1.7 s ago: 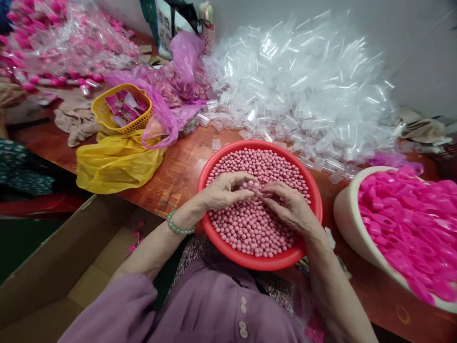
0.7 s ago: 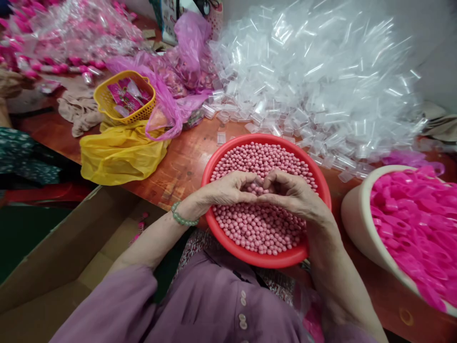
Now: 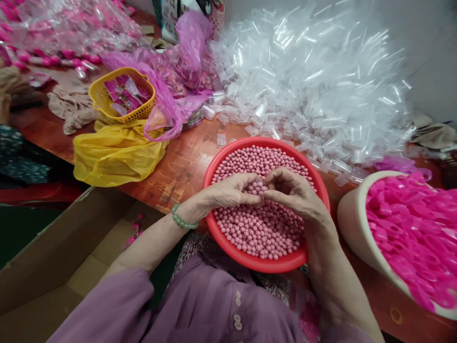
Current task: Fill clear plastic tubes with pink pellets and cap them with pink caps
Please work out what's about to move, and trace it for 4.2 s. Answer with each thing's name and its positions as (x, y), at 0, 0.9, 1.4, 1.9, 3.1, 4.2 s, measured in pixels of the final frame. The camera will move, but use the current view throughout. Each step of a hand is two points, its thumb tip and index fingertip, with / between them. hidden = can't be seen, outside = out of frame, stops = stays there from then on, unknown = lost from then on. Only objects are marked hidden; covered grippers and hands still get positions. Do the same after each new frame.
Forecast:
clear plastic tube with pink pellets: (256, 189) (262, 186) (269, 194) (286, 199) (260, 207) (258, 206)
pink plastic cap: hidden hidden hidden hidden (280, 220) (279, 205)
pink plastic cap: hidden hidden hidden hidden (279, 201) (269, 189)
left hand: (266, 203)/(266, 194) (268, 190)/(267, 185) (279, 201)/(273, 189) (300, 210)/(289, 200) (281, 208)/(265, 191) (277, 214)/(277, 202)
right hand: (262, 192)/(266, 184) (283, 185)/(279, 183) (424, 236)/(414, 233) (376, 230)/(374, 227) (278, 227)/(278, 213) (277, 210)/(272, 198)

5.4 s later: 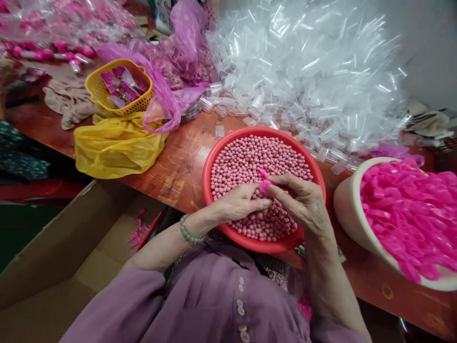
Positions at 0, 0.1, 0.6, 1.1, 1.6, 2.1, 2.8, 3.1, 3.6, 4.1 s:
clear plastic tube with pink pellets: (258, 195) (258, 195) (259, 197) (255, 195) (252, 196) (297, 172) (261, 185) (264, 188) (260, 192) (202, 191)
pink plastic cap: (265, 187) (266, 188) (266, 188) (261, 182) (255, 183) (316, 162) (267, 172) (268, 174) (262, 178) (199, 177)
pink plastic cap: (263, 172) (263, 173) (262, 173) (259, 171) (259, 171) (275, 183) (278, 189) (275, 185) (271, 180) (268, 176)
left hand: (282, 204)/(268, 207) (282, 205)/(266, 209) (281, 202)/(265, 210) (263, 161)/(270, 190) (252, 172)/(259, 179) (245, 156)/(271, 175) (262, 153)/(280, 172) (266, 161)/(270, 171) (258, 166)/(264, 174) (181, 164)/(216, 180)
right hand: (267, 188)/(263, 183) (268, 190)/(264, 184) (258, 203)/(261, 177) (246, 201)/(258, 172) (242, 200)/(251, 171) (266, 181)/(301, 153) (250, 191)/(266, 160) (253, 192)/(265, 162) (248, 196)/(260, 164) (264, 182)/(268, 169)

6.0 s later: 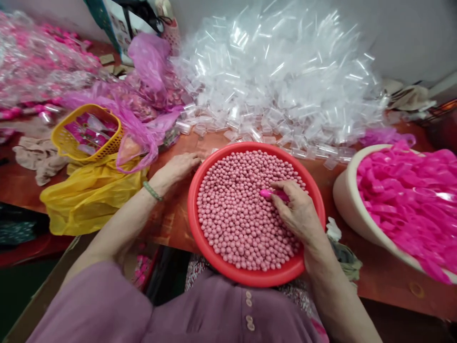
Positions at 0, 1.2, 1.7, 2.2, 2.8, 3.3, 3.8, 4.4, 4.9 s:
pink plastic cap: (270, 194) (270, 191) (268, 191) hidden hidden hidden (275, 199) (268, 193) (261, 182)
clear plastic tube: (201, 155) (250, 201) (254, 208) (255, 215) (248, 209) (241, 216) (239, 213) (236, 209) (228, 202)
left hand: (196, 166)/(201, 164) (243, 208)/(243, 206) (257, 223)/(251, 212) (253, 228)/(260, 215) (252, 210)/(257, 199) (251, 230)/(262, 200) (248, 204)/(249, 201) (250, 210)/(250, 199) (254, 208)/(249, 197)
right hand: (272, 194)/(269, 186) (267, 194)/(260, 187) (270, 193)/(263, 188) (254, 217)/(246, 199) (252, 215)/(247, 188) (246, 217)/(247, 201) (270, 196)/(272, 188) (267, 195)/(265, 187) (255, 179)/(260, 161)

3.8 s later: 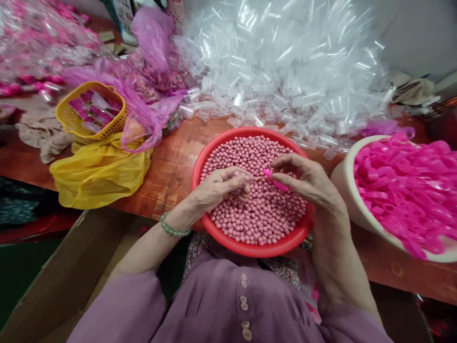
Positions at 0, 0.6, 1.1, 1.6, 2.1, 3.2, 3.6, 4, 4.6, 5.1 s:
pink plastic cap: (275, 179) (269, 176) (263, 161) (247, 171) (251, 175) (241, 164) (240, 165) (236, 167) stops
clear plastic tube: (243, 184) (240, 181) (236, 174) (232, 174) (233, 174) (238, 175) (237, 177) stops
left hand: (250, 179)/(250, 180) (252, 186)/(251, 178) (255, 182)/(251, 176) (252, 183)/(245, 172) (250, 181)/(248, 174) (255, 185)/(251, 179) (255, 183)/(249, 180) (252, 188)/(250, 184) (255, 184)/(244, 184) (250, 176)/(245, 184)
right hand: (271, 175)/(272, 169) (268, 178)/(265, 171) (258, 158)/(263, 142) (250, 176)/(235, 162) (249, 180)/(243, 172) (242, 168)/(242, 164) (230, 189)/(235, 157) (232, 188)/(232, 157) (243, 168)/(242, 161) (228, 193)/(232, 160)

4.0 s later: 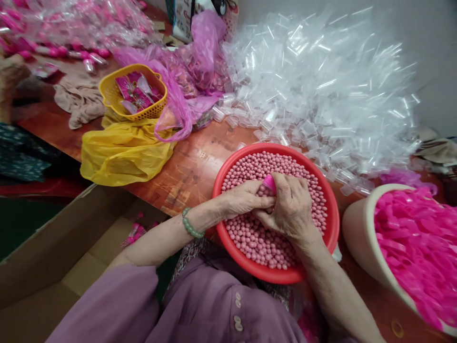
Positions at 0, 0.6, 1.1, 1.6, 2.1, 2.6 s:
left hand: (290, 210)/(280, 203) (289, 206)/(272, 201) (290, 197)/(273, 202) (268, 173)/(273, 186) (269, 166)/(281, 182) (265, 176)/(269, 185)
right hand: (256, 201)/(268, 172) (276, 185)/(275, 178) (251, 206)/(265, 174) (253, 205)/(265, 177) (252, 202)/(268, 167) (249, 208)/(260, 179)

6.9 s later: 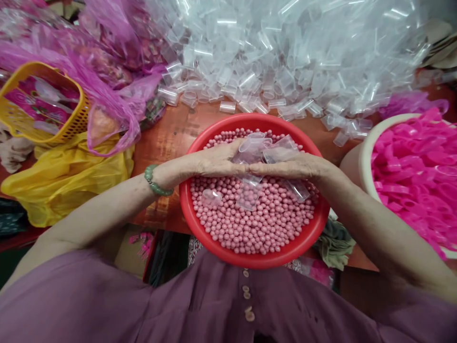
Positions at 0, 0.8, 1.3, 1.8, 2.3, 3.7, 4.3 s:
handful of clear plastic tubes: (263, 155) (251, 153) (251, 153) (245, 144) (246, 140) (262, 152) (262, 152)
clear plastic tube: (212, 198) (210, 208) (222, 168) (230, 168) (225, 156) hidden hidden
clear plastic tube: hidden hidden hidden hidden hidden (288, 192) (259, 191)
left hand: (257, 171)/(266, 142) (217, 219)/(225, 197) (230, 178)/(230, 174) (233, 174)/(238, 171) (233, 163)/(236, 156) (247, 207)/(245, 173) (264, 214)/(261, 169)
right hand: (248, 172)/(233, 158) (286, 198)/(283, 176) (232, 221)/(224, 201) (246, 167)/(237, 162) (255, 161)/(250, 153) (284, 181)/(286, 178) (254, 189)/(264, 192)

